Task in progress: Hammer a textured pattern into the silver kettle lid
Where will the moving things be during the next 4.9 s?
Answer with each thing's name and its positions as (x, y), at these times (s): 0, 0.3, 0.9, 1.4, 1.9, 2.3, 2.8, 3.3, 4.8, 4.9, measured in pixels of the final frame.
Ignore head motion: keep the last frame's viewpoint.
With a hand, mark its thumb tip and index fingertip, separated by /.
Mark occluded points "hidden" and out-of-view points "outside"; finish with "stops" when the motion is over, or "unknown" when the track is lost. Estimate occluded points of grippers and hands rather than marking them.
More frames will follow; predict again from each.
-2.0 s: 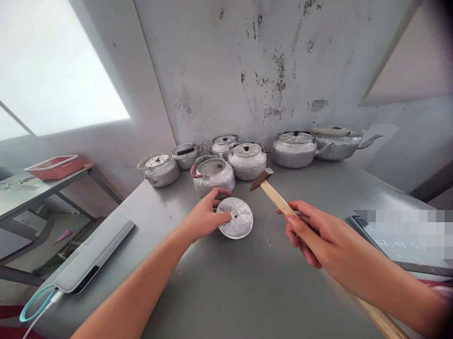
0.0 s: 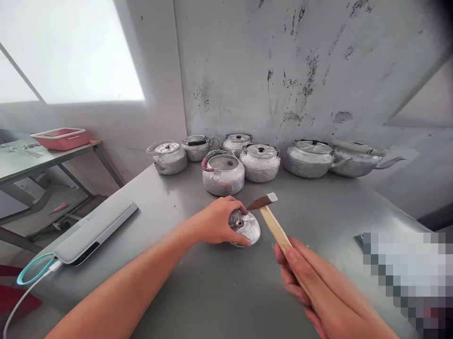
wooden-handled hammer: (289, 252) (279, 254) (284, 250) (289, 249) (286, 252) (290, 249) (296, 245) (296, 249) (288, 252) (293, 248)
right hand: (280, 248)/(291, 282) (278, 251)/(289, 282) (279, 242)/(286, 273) (286, 238)/(281, 262) (283, 242)/(280, 269) (287, 241)/(281, 267) (294, 238)/(289, 264) (288, 238)/(285, 263) (283, 246)/(293, 278) (285, 244)/(294, 275)

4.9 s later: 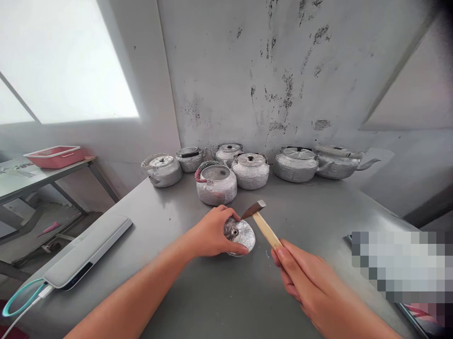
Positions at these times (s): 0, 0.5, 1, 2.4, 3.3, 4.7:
round silver kettle lid: (239, 235) (239, 234) (229, 237) (235, 234) (234, 236) (239, 239)
wooden-handled hammer: (282, 252) (316, 234) (293, 249) (273, 258) (272, 260) (300, 257)
left hand: (250, 254)/(241, 223) (246, 255)/(247, 224) (229, 216)/(232, 220) (240, 261)/(239, 220) (244, 263)/(238, 220) (253, 270)/(235, 226)
right hand: (274, 249)/(285, 280) (303, 217)/(298, 240) (280, 245)/(296, 267) (269, 259)/(275, 287) (269, 267)/(271, 287) (272, 251)/(288, 266)

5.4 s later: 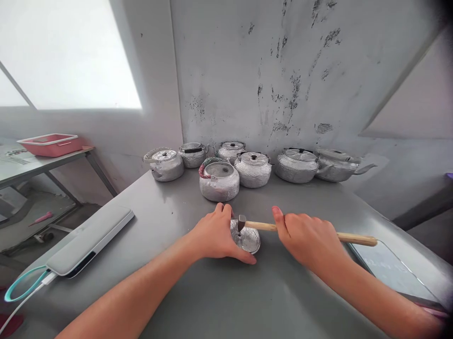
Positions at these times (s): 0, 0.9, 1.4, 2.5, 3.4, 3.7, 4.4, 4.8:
right hand: (278, 230)/(289, 232) (280, 231)/(286, 229) (279, 231)/(285, 227) (279, 226)/(285, 224) stops

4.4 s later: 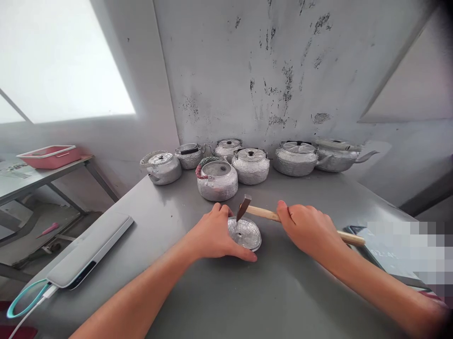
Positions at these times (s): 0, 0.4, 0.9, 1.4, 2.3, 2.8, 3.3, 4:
round silver kettle lid: (243, 235) (244, 236) (244, 236) (244, 235) (244, 236) (244, 236) (242, 224) (256, 222)
wooden-handled hammer: (297, 222) (299, 223) (299, 223) (299, 223) (300, 226) (300, 224) (312, 199) (304, 234)
left hand: (259, 261)/(234, 223) (259, 261)/(235, 222) (259, 261)/(235, 223) (259, 261)/(235, 224) (259, 262)/(235, 226) (259, 263)/(235, 223) (249, 250)/(239, 205) (267, 248)/(258, 197)
right hand: (281, 225)/(285, 220) (280, 225)/(284, 219) (281, 226)/(285, 221) (282, 226)/(287, 221) (281, 226)/(288, 223) (280, 224)/(286, 220) (312, 183)/(317, 219) (271, 221)/(276, 219)

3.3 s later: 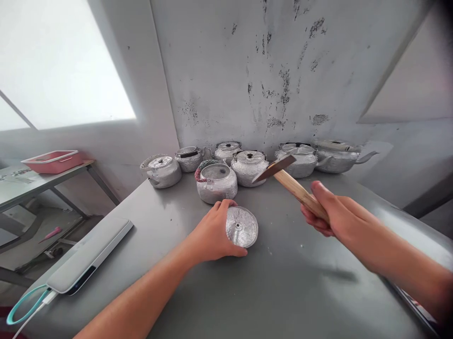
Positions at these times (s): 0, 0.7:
round silver kettle lid: (241, 227) (254, 225)
wooden-handled hammer: (310, 202) (302, 237)
left hand: (248, 253)/(238, 208) (265, 252)/(256, 200)
right hand: (309, 186)/(315, 221) (270, 224)/(274, 222)

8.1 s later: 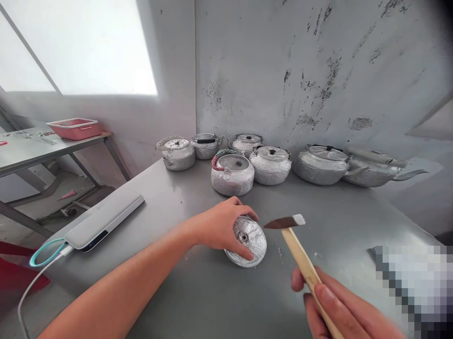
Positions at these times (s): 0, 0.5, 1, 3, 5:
round silver kettle lid: (245, 241) (247, 240) (248, 240) (246, 221) (258, 239)
left hand: (255, 262)/(260, 223) (251, 242)/(261, 215) (254, 235)/(262, 213) (250, 207)/(250, 197) (252, 263)/(272, 220)

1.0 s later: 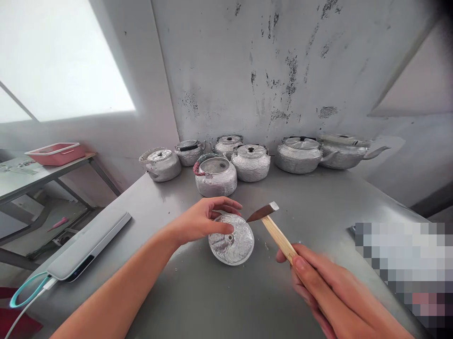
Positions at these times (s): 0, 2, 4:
round silver kettle lid: (231, 239) (228, 221) (241, 236)
left hand: (235, 233)/(242, 210) (229, 207)/(231, 197) (237, 261)/(252, 215)

